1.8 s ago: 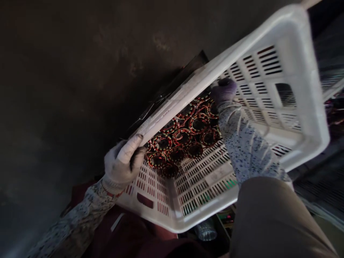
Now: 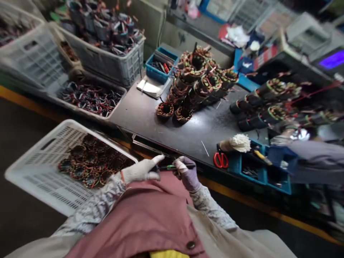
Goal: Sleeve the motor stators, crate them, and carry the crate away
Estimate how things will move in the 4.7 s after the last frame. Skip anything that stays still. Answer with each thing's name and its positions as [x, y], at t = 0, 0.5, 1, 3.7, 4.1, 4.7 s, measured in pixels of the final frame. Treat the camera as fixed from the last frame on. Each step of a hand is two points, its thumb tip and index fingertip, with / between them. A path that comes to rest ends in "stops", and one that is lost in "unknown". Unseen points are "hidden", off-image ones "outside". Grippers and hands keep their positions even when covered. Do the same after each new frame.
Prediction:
black and green marker pen: [175, 167] [216, 139] hidden hidden [206, 134] [206, 134]
copper-wound motor stator: [210, 81] [210, 81] [210, 81] [210, 81] [210, 81] [204, 98]
copper-wound motor stator: [191, 66] [191, 66] [191, 66] [191, 66] [191, 66] [184, 85]
left hand: [157, 179]/[164, 157] [201, 130]/[197, 126] [161, 108]/[154, 102] unknown
right hand: [172, 161]/[173, 166] [208, 137]/[206, 140] [203, 132]/[201, 128] unknown

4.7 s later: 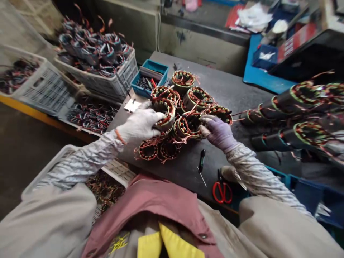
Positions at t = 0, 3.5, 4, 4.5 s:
copper-wound motor stator: [191, 125] [76, 187] [92, 164] [86, 167]
copper-wound motor stator: [163, 113] hidden hidden [74, 203]
right hand: [199, 128]/[199, 121] [76, 189]/[85, 186] [91, 164]/[97, 159] [86, 166]/[92, 161]

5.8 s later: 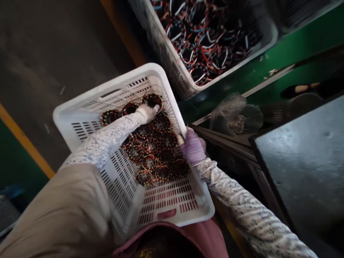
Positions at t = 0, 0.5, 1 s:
right hand: [180, 135]/[186, 129] [172, 136]/[174, 133] unknown

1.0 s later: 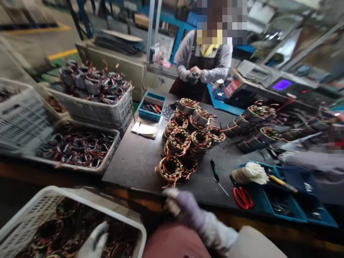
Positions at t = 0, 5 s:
copper-wound motor stator: [179, 140] [80, 229]
copper-wound motor stator: [170, 168] outside
left hand: [104, 235]/[113, 221] outside
right hand: [169, 203]/[161, 196] [91, 229]/[85, 224]

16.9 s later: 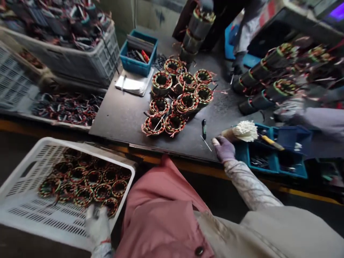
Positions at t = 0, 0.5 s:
black and green marker pen: [204, 129] [192, 163]
left hand: [103, 204]/[94, 201] [174, 170]/[180, 163]
right hand: [209, 140]/[209, 141] [193, 164]/[190, 161]

